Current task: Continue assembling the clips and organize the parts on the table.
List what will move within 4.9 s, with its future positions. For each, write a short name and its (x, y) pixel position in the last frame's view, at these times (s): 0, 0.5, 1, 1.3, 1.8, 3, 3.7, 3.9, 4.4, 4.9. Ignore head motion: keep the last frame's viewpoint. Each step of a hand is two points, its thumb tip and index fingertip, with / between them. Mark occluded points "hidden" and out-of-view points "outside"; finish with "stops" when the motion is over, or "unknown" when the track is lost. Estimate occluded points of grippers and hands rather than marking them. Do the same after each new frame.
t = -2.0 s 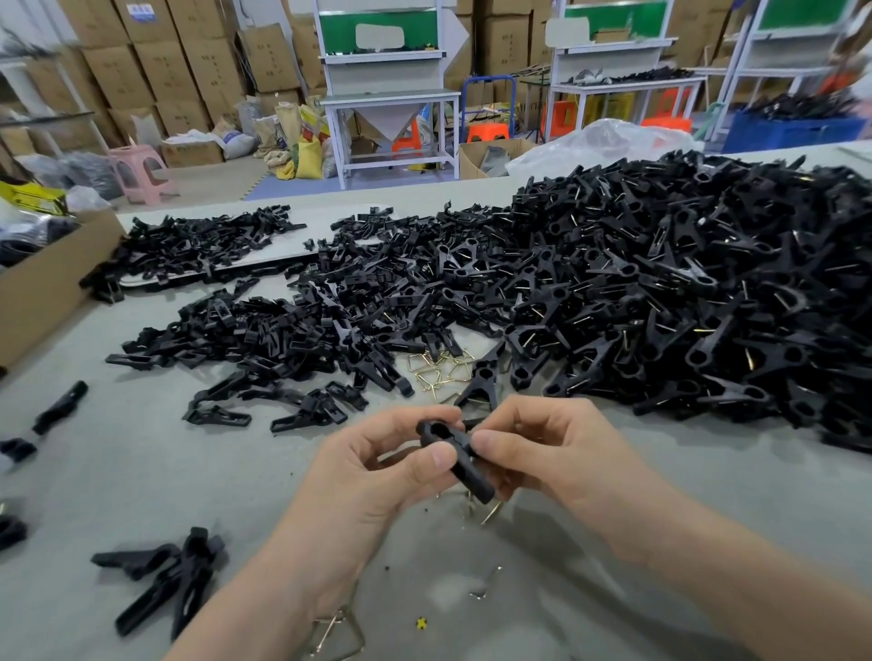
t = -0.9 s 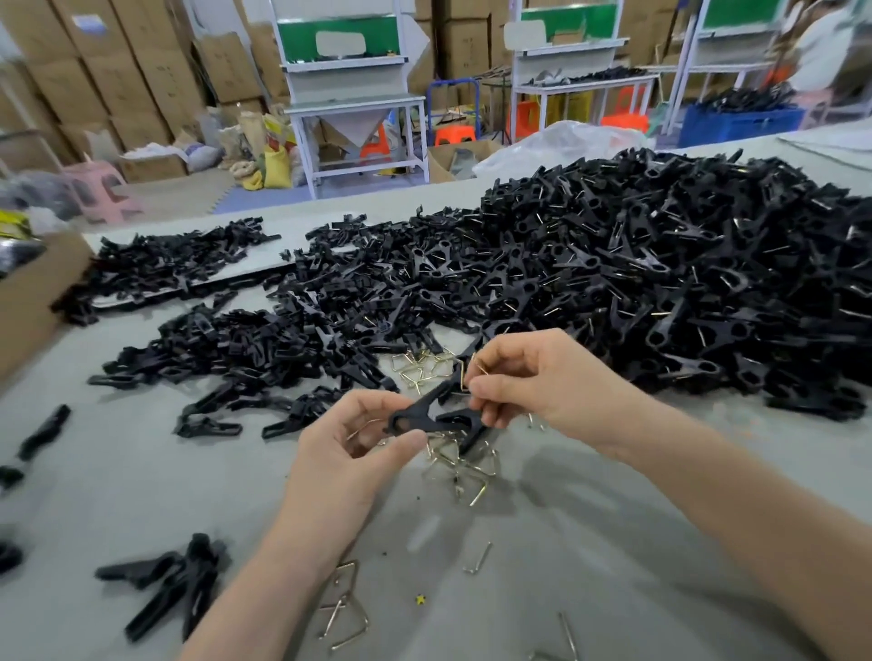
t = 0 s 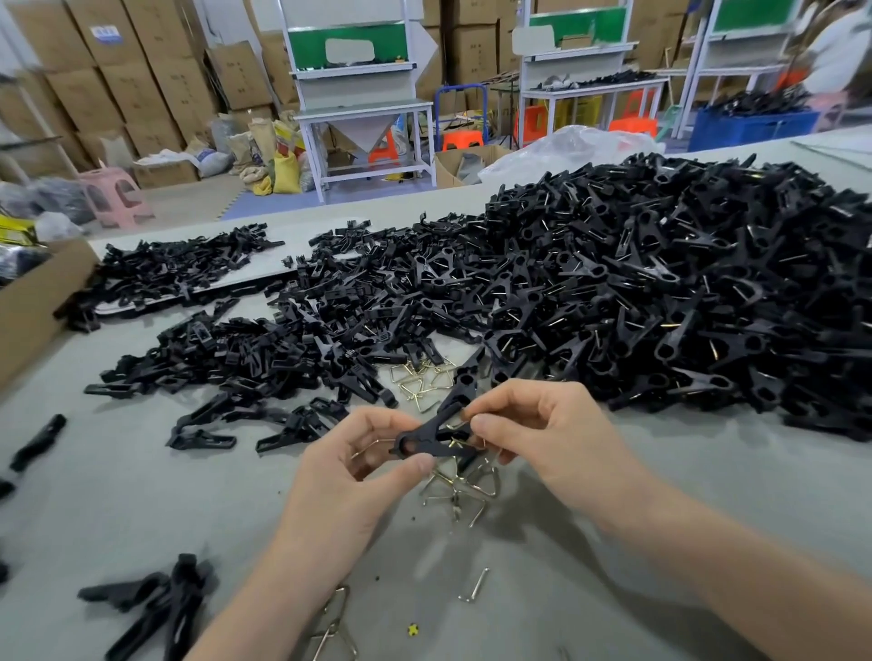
black plastic clip: (436, 438) (444, 446) (438, 440) (442, 445) (441, 446) (445, 450) (452, 445) (451, 455) (453, 455) hidden
left hand: (440, 469)/(426, 430) (448, 477)/(440, 437) (441, 469)/(432, 430) (444, 475)/(434, 434) (446, 478)/(432, 437) (457, 483)/(457, 444) (463, 472)/(461, 436) (451, 480)/(459, 428) (460, 485)/(472, 409) (306, 421)/(278, 373)
right hand: (467, 424)/(460, 421) (462, 428)/(477, 425) (469, 421)/(484, 418) (466, 424)/(479, 420) (464, 425)/(479, 421) (440, 466)/(454, 440) (477, 451)/(414, 450) (432, 453)/(415, 454) (447, 457)/(421, 444) (591, 344)/(625, 237)

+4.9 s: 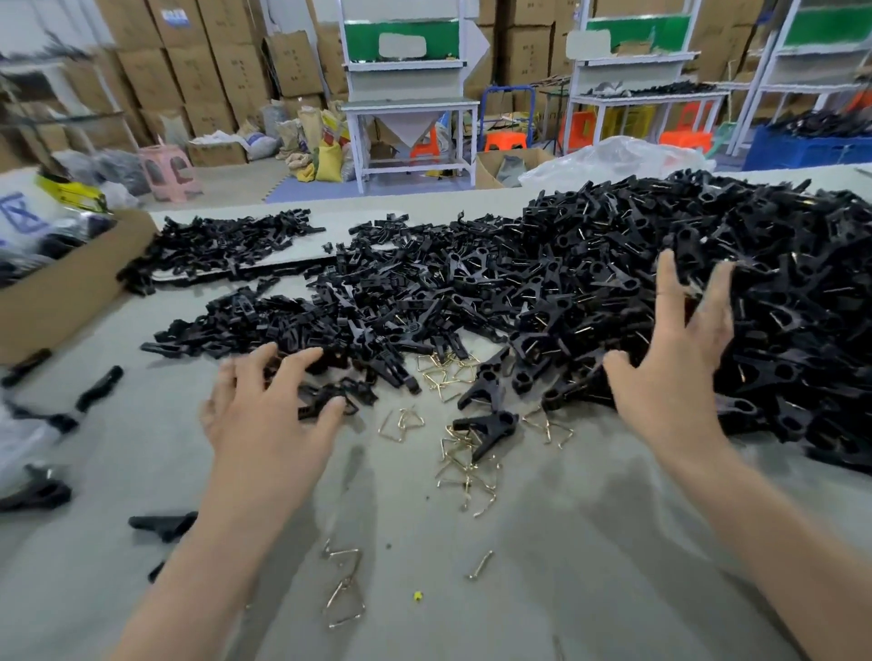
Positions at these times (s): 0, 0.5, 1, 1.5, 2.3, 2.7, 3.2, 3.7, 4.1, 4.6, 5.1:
bunch of black clip halves: (163, 532) (190, 534) (272, 397) hidden hidden hidden hidden hidden hidden hidden hidden
black plastic clip: hidden hidden hidden (470, 417) (473, 409) (481, 421) (480, 423) (485, 425) (483, 428) (482, 429) (481, 436)
left hand: (335, 397)/(314, 350) (251, 515)/(217, 464) (332, 370)/(313, 368) (469, 438)/(467, 408) (450, 422)/(440, 418) (466, 417)/(461, 423) (469, 435)/(463, 399) (476, 438)/(470, 402) (476, 439)/(469, 404) (477, 441)/(470, 403) (491, 444)/(482, 402)
right hand: (615, 354)/(660, 252) (531, 385)/(541, 302) (517, 394)/(514, 331) (469, 425)/(478, 403) (487, 412)/(475, 376) (488, 413)/(474, 384) (487, 413)/(475, 404) (493, 419)/(469, 403) (487, 421)/(477, 417) (486, 421)/(477, 422) (486, 417)/(482, 416)

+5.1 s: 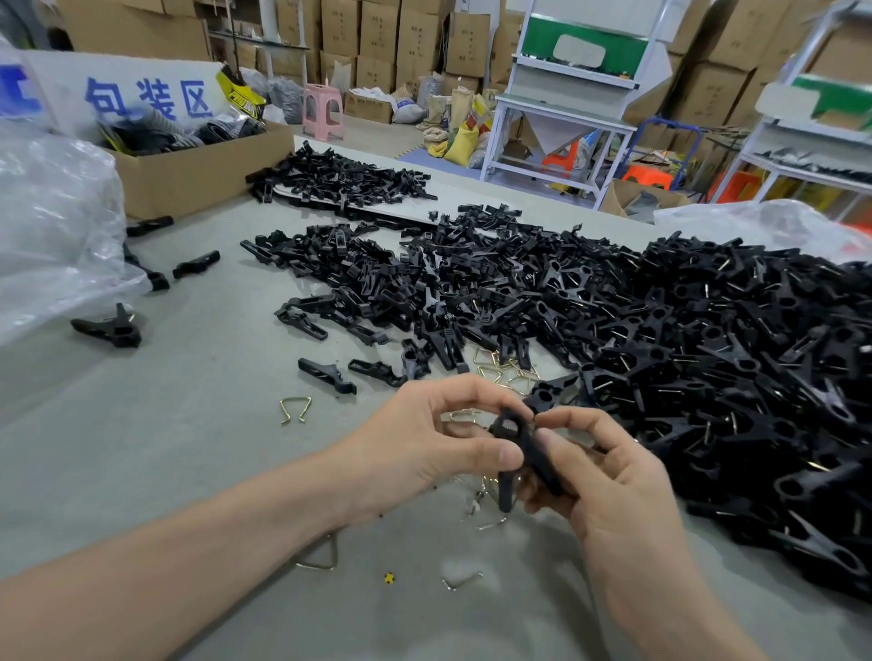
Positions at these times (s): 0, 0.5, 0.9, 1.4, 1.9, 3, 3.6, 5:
black plastic clip: (520, 452) (451, 346) (459, 345) (469, 358) (486, 379) (525, 438) (526, 442) (577, 426)
brass wire spring: hidden (494, 491) (533, 448) (545, 448) hidden (546, 435) (548, 441) hidden
left hand: (529, 465)/(535, 418) (459, 353)/(457, 328) (461, 357)/(458, 328) (469, 368)/(469, 339) (487, 391)/(489, 359) (519, 469)/(511, 433) (528, 475)/(514, 436) (453, 387)/(477, 324)
right hand: (533, 435)/(530, 432) (484, 515)/(499, 497) (540, 438)/(533, 452) (552, 429)/(537, 461) (624, 458)/(634, 476) (554, 423)/(556, 450) (546, 429)/(552, 460) (581, 419)/(533, 406)

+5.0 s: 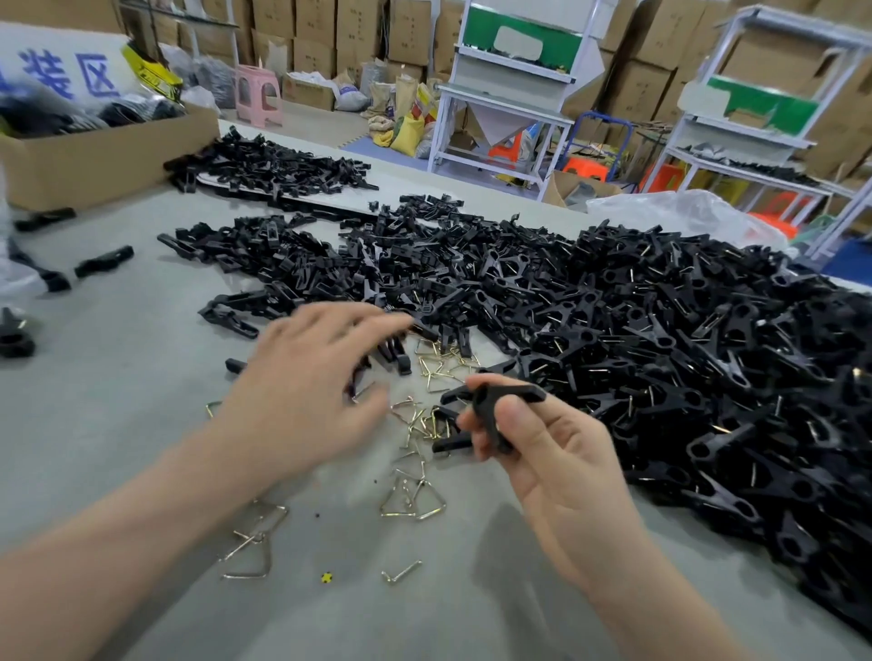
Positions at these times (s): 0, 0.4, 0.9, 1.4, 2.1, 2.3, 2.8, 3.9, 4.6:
black plastic clip: hidden (347, 376) (375, 390) (458, 434) (453, 443) (457, 420) (453, 412) (450, 416) (435, 388)
left hand: (388, 379)/(411, 314) (334, 373)/(346, 361) (381, 388)/(379, 382) (458, 431)/(474, 437) (431, 410)/(447, 385) (437, 422)/(458, 404) (443, 422)/(459, 410) (457, 425)/(468, 407) (432, 411)/(436, 381)
right hand: (501, 402)/(463, 393) (660, 340)/(790, 276) (461, 431)/(448, 393) (456, 430)/(445, 389) (474, 435)/(477, 442) (449, 425)/(463, 429) (467, 422)/(454, 406) (461, 428)/(450, 391) (502, 434)/(502, 424)

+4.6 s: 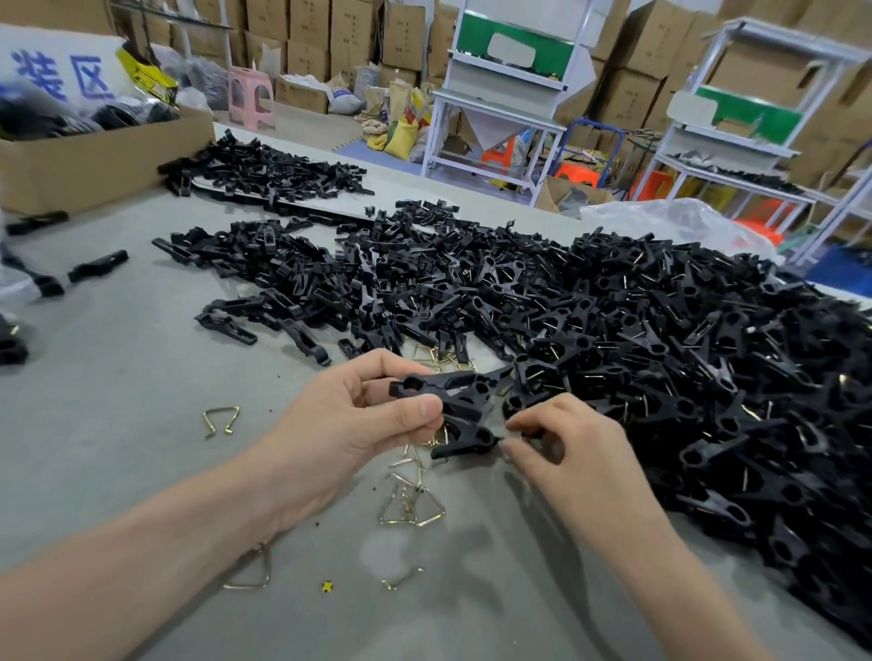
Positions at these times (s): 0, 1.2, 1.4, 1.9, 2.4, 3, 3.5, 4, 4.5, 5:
black plastic clip: (436, 395) (453, 422) (456, 429) (459, 435) (461, 433) (466, 442) (465, 455) (471, 431) (470, 436) (469, 438)
brass wire spring: (504, 443) (490, 412) (491, 413) (481, 435) (479, 439) (475, 447) (483, 431) (490, 416) (490, 422) (487, 425)
left hand: (434, 419)/(436, 388) (461, 453)/(441, 418) (455, 457)/(438, 426) (455, 465)/(444, 431) (465, 458)/(478, 423) (477, 473)/(473, 425) (373, 378)/(376, 330) (467, 459)/(499, 402) (468, 455)/(497, 407) (474, 467)/(499, 409)
right hand: (500, 440)/(500, 430) (503, 417)/(496, 415) (504, 419)/(496, 421) (489, 432)/(479, 452) (480, 433)/(472, 444) (494, 441)/(435, 433) (485, 460)/(424, 427) (516, 413)/(426, 437) (520, 435)/(432, 437) (508, 436)/(432, 437)

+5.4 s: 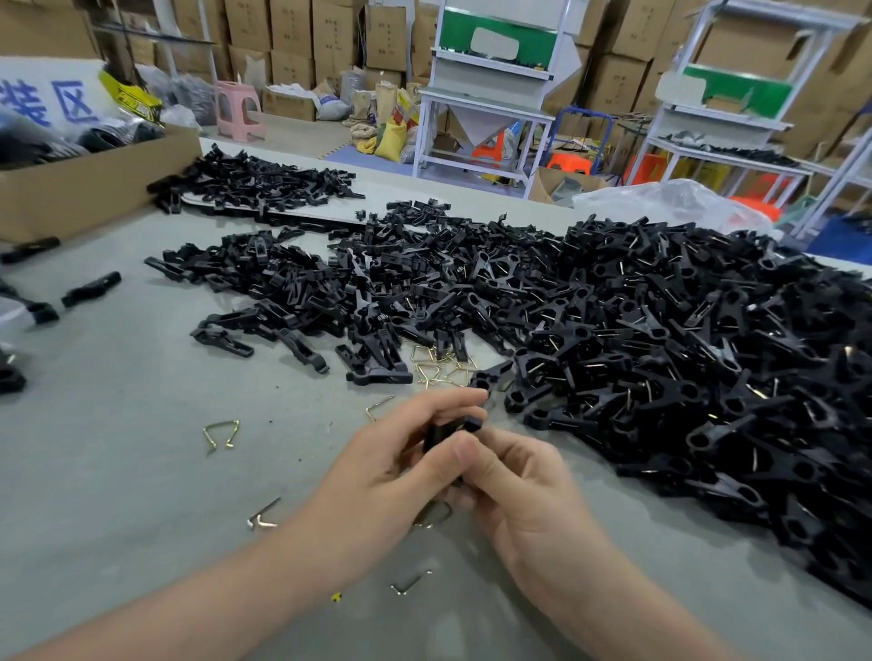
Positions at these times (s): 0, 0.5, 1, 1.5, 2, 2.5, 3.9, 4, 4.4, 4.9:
black plastic clip: (451, 436) (450, 456) (480, 420) hidden hidden hidden hidden hidden hidden hidden
black plastic clip: hidden hidden hidden (400, 370) (388, 384) (443, 389) (449, 399) (450, 400) stops
left hand: (484, 448)/(493, 401) (473, 434)/(499, 414) (430, 382)/(450, 351) (399, 373)/(426, 341) (392, 390)/(406, 373) (427, 392)/(434, 357) (445, 417)/(442, 328) (446, 418)/(443, 330) (454, 421)/(466, 371) (447, 426)/(465, 373)
right hand: (443, 443)/(415, 447) (443, 445)/(422, 434) (456, 439)/(472, 383) (694, 295)/(753, 202) (411, 436)/(398, 386) (436, 401)/(431, 369) (453, 402)/(449, 378) (454, 399)/(448, 378) (463, 395)/(451, 390) (468, 392)/(455, 384)

